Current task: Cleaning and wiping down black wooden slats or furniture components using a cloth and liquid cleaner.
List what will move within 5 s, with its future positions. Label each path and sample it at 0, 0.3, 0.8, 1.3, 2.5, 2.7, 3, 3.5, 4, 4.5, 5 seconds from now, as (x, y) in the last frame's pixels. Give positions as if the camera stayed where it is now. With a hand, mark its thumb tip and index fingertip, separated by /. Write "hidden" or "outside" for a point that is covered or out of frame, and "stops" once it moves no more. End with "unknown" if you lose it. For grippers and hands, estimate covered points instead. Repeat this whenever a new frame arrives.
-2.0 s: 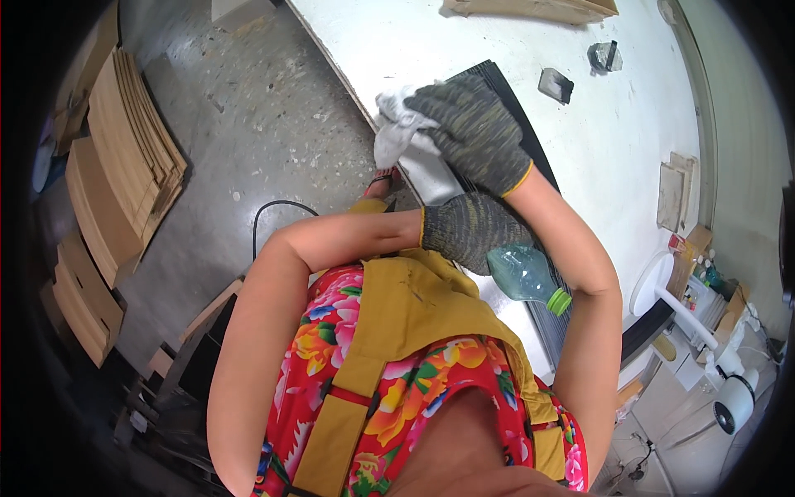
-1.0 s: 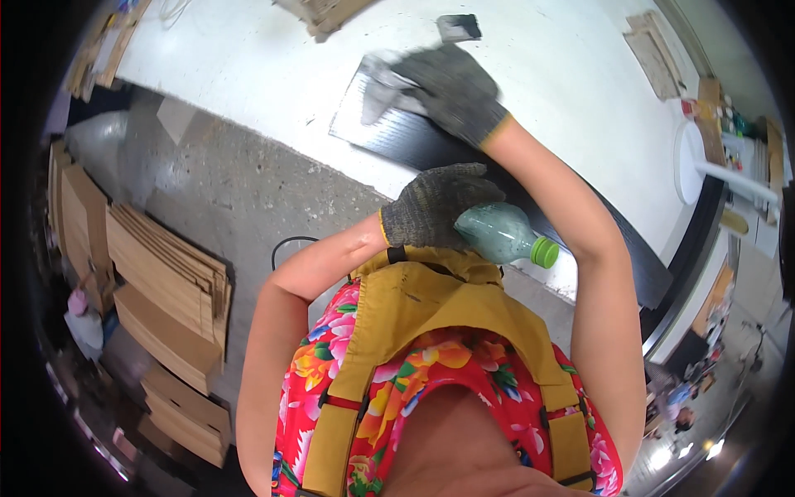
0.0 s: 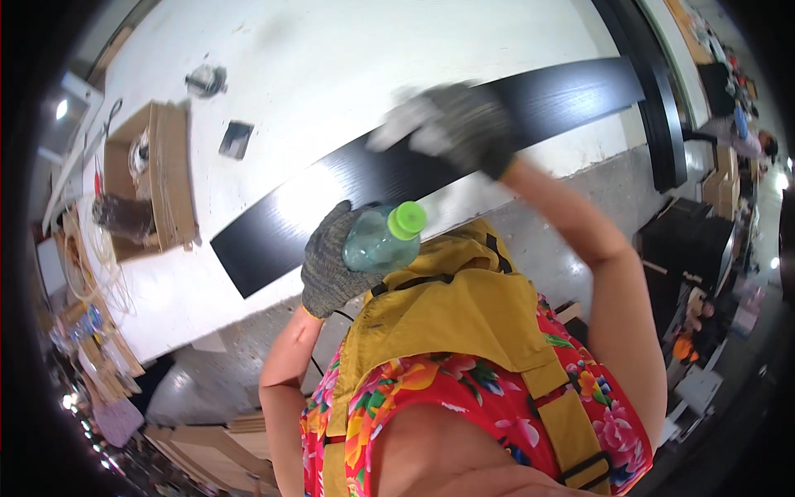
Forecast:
dirty white cloth: (404, 124) (517, 70) (549, 58) (564, 55) (608, 41) (530, 57) (608, 41) (604, 42) (645, 140) (612, 42) (603, 41)
green plastic bottle: (383, 239) (384, 232) (438, 182) (494, 143) (532, 123) (519, 122) (495, 95) (504, 108) (501, 108) (499, 107) (508, 112)
left hand: (389, 266)/(365, 212) (398, 260)/(373, 190) (450, 214)/(446, 160) (505, 172)/(494, 129) (545, 154)/(530, 112) (533, 154)/(516, 114) (521, 122)/(506, 86) (518, 132)/(509, 89) unknown
right hand: (426, 146)/(405, 129) (516, 81)/(515, 59) (548, 67)/(547, 51) (576, 59)/(585, 46) (600, 49)/(605, 44) (531, 74)/(542, 45) (617, 52)/(612, 43) (609, 51)/(612, 42) (644, 143)/(650, 134) (619, 52)/(625, 49) (604, 47)/(611, 44)

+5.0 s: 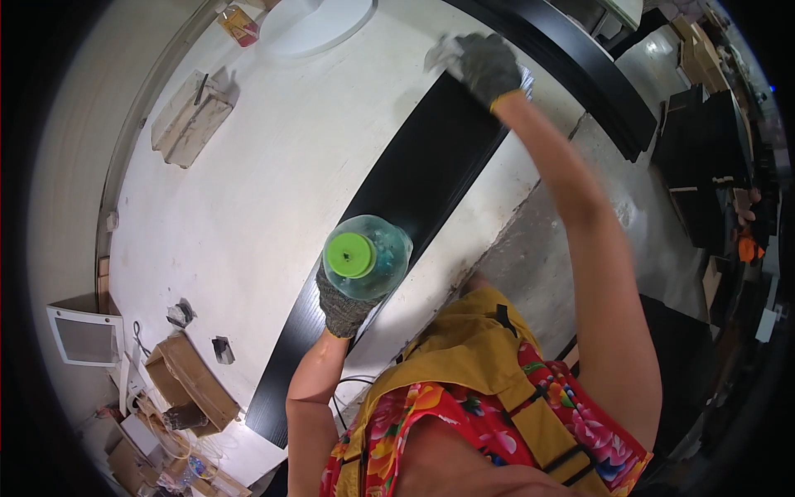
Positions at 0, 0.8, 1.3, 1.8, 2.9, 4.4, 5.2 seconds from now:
dirty white cloth: (445, 56) (372, 168) (477, 60) (517, 81) (461, 78) (527, 78) (526, 204)
green plastic bottle: (366, 257) (358, 272) (368, 278) (374, 280) (336, 253) (325, 247) (461, 282)
stack of black wooden slats: (400, 209) (400, 209) (400, 209) (419, 214) (381, 197) stops
left hand: (394, 272)/(366, 242) (387, 279)/(362, 238) (379, 279)/(366, 240) (370, 274)/(365, 241) (368, 252)/(331, 220) (361, 256)/(328, 228) (462, 322)/(452, 274)
right hand: (449, 64)/(457, 51) (396, 157)/(389, 125) (494, 62)/(489, 47) (531, 87)/(532, 68) (469, 95)/(471, 67) (539, 93)/(537, 75) (497, 212)/(491, 186)

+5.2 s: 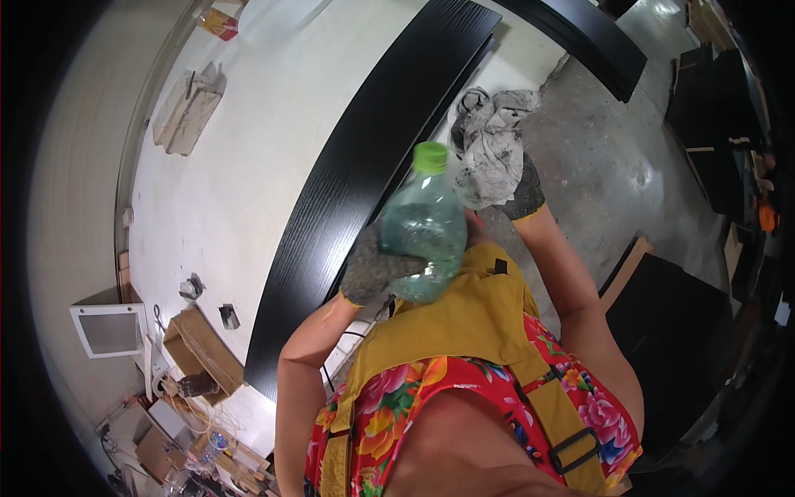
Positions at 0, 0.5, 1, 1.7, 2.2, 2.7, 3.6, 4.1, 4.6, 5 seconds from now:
dirty white cloth: (489, 143) (493, 129) (509, 112) (459, 64) (400, 128) (366, 207) (355, 237) (303, 370) (321, 300) (305, 384)
green plastic bottle: (424, 226) (465, 226) (376, 198) (289, 177) (292, 170) (278, 155) (240, 313) (242, 320) (238, 351) (251, 321)
left hand: (423, 266)/(417, 219) (445, 238)/(467, 226) (391, 237)/(373, 197) (313, 194)/(291, 173) (315, 187)/(295, 167) (300, 171)/(288, 154) (264, 319)/(239, 306) (260, 328)/(238, 318) (242, 353)/(233, 346) (263, 334)/(244, 311)
right hand: (459, 154)/(448, 127) (472, 152)/(460, 132) (522, 99)/(501, 79) (470, 72)/(472, 42) (420, 136)/(404, 116) (404, 202)/(383, 188) (373, 242)/(354, 229) (324, 357)/(299, 356) (343, 300)/(314, 294) (325, 372)/(300, 371)

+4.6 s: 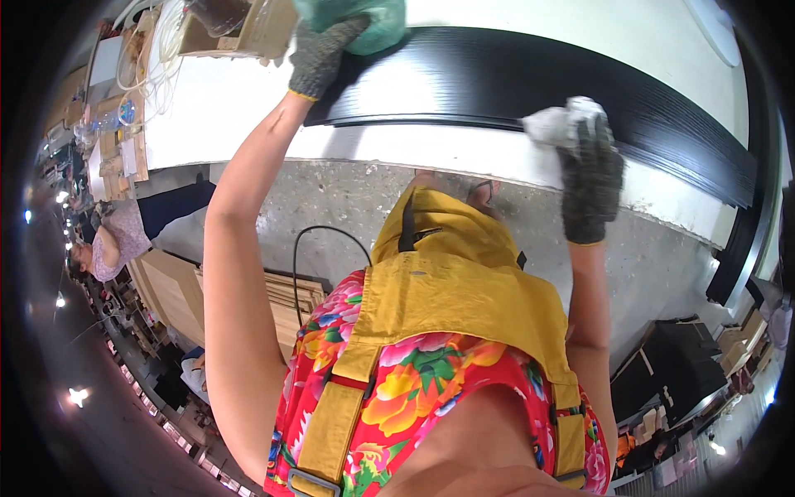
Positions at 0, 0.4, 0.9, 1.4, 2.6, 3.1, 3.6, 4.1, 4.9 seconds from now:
dirty white cloth: (562, 124) (380, 142) (432, 139) (566, 138) (581, 124) (743, 177) (737, 164) (640, 105) (405, 32)
green plastic bottle: (354, 17) (503, 28) (555, 52) (548, 50) (497, 15) (509, 18) (497, 19) (429, 73) (591, 192)
left hand: (361, 23)/(353, 6) (504, 55)/(501, 13) (554, 77)/(545, 28) (554, 75)/(554, 29) (515, 56)/(502, 21) (529, 51)/(515, 20) (515, 53)/(503, 15) (454, 87)/(428, 61) (571, 182)/(579, 133)
right hand: (570, 151)/(584, 120) (424, 161)/(405, 124) (472, 166)/(466, 129) (580, 162)/(589, 132) (625, 139)/(628, 123) (744, 181)/(742, 168) (736, 165)/(740, 158) (656, 117)/(658, 93) (426, 23)/(402, 3)

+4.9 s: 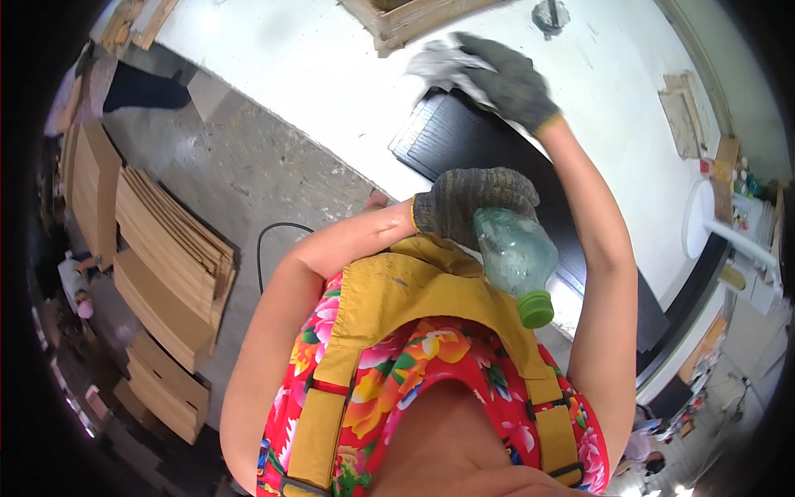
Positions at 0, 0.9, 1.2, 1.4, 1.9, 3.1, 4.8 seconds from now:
dirty white cloth: (445, 66) (422, 160) (407, 97) (420, 129) (476, 70) (502, 134) (637, 316)
green plastic bottle: (515, 258) (543, 265) (546, 264) (543, 263) (546, 255) (532, 268) (565, 145)
left hand: (502, 244)/(528, 211) (512, 253)/(535, 229) (514, 255)/(538, 227) (514, 253)/(536, 226) (516, 248)/(534, 223) (505, 264)/(538, 234) (552, 173)/(561, 148)
right hand: (465, 70)/(460, 43) (442, 168)/(427, 145) (428, 88)/(417, 70) (440, 124)/(428, 104) (487, 72)/(493, 57) (524, 123)/(524, 105) (630, 318)/(641, 316)

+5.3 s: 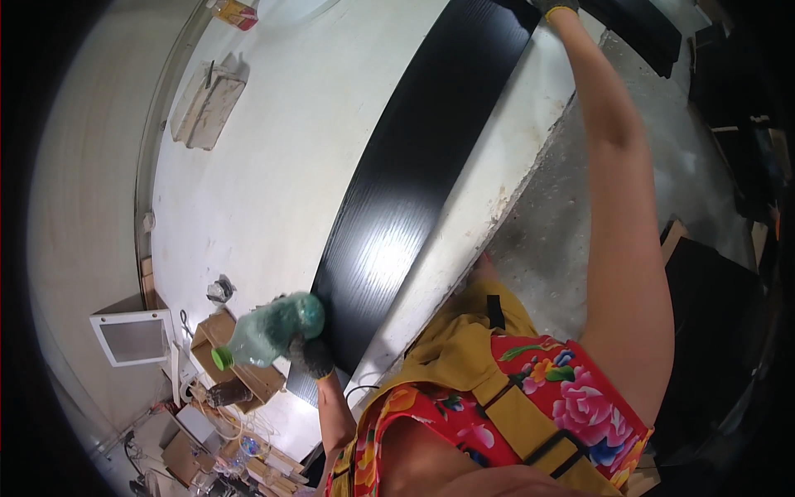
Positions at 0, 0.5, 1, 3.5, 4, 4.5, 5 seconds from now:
dirty white cloth: (397, 172) (366, 242) (481, 3) (318, 410) (359, 246) (338, 340) (339, 386)
green plastic bottle: (273, 329) (274, 258) (278, 265) (248, 319) stops
stack of black wooden slats: (404, 180) (398, 165) (398, 165) (382, 247) (371, 242) stops
left hand: (295, 334)/(278, 315) (309, 263)/(293, 243) (307, 279)/(287, 246) (334, 394)/(315, 389) (343, 399)/(295, 380) (322, 399)/(292, 376) (340, 392)/(295, 369)
right hand: outside (383, 237)/(373, 198) (487, 10)/outside (326, 400)/(307, 393) (358, 254)/(346, 230) (356, 342)/(345, 335) (356, 385)/(332, 384)

